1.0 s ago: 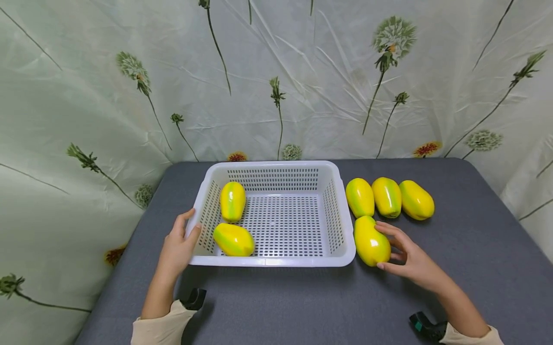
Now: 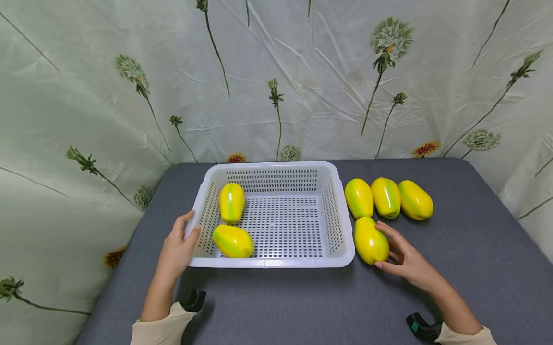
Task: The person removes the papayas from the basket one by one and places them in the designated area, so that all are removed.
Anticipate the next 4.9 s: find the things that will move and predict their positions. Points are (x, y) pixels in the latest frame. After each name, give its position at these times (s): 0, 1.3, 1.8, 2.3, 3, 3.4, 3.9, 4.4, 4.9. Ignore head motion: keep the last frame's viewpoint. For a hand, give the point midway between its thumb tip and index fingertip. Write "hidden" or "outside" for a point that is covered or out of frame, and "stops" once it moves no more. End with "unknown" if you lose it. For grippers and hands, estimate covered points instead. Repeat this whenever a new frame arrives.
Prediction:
right hand: (375, 243) (375, 243) (377, 241) (372, 226) (332, 197) (285, 191) (244, 206) (228, 224) (226, 240)

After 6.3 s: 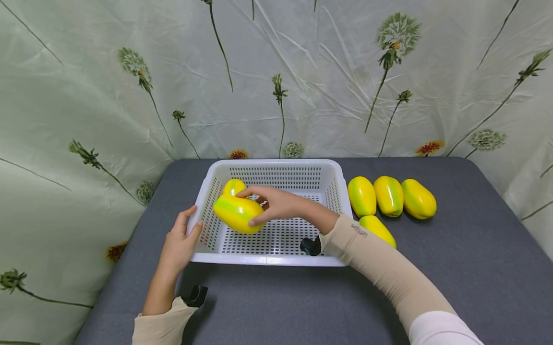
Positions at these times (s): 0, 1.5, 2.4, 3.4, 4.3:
yellow papaya: (239, 214) (290, 191) (355, 196) (415, 235) (406, 236)
right hand: (239, 211) (295, 189) (364, 196) (423, 235) (413, 234)

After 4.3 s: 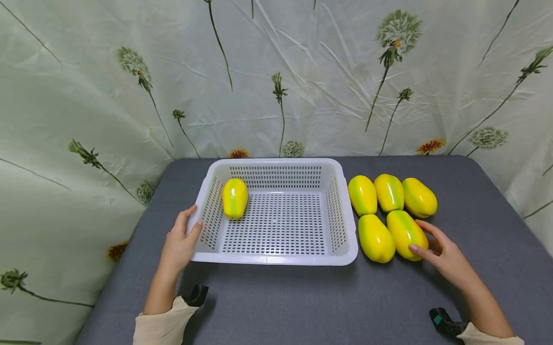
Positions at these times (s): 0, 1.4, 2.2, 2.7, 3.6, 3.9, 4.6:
right hand: (414, 233) (418, 211) (361, 182) (295, 185) (233, 193) (230, 195) (228, 194)

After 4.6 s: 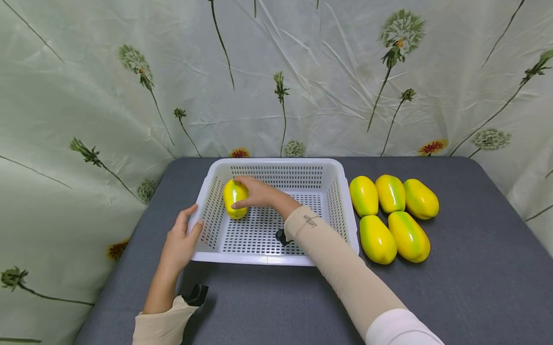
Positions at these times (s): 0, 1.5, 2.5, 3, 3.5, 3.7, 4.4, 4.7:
yellow papaya: (236, 198) (239, 194) (245, 189) (253, 184) (274, 180) (284, 179) (324, 181) (338, 185)
right hand: (229, 194) (232, 191) (242, 186) (252, 181) (274, 178) (285, 177) (327, 179) (344, 183)

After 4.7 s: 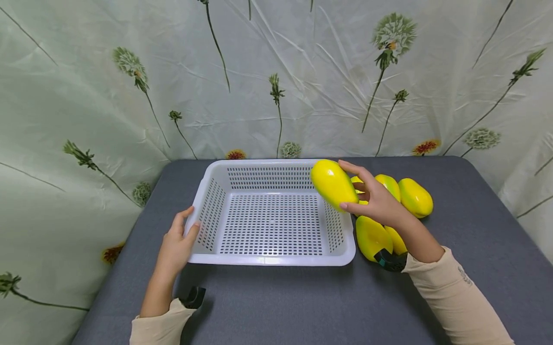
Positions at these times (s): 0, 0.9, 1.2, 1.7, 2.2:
yellow papaya: (334, 185) (393, 203) (416, 211) (440, 226) (440, 238)
right hand: (339, 183) (400, 205) (424, 213) (448, 226) (446, 237)

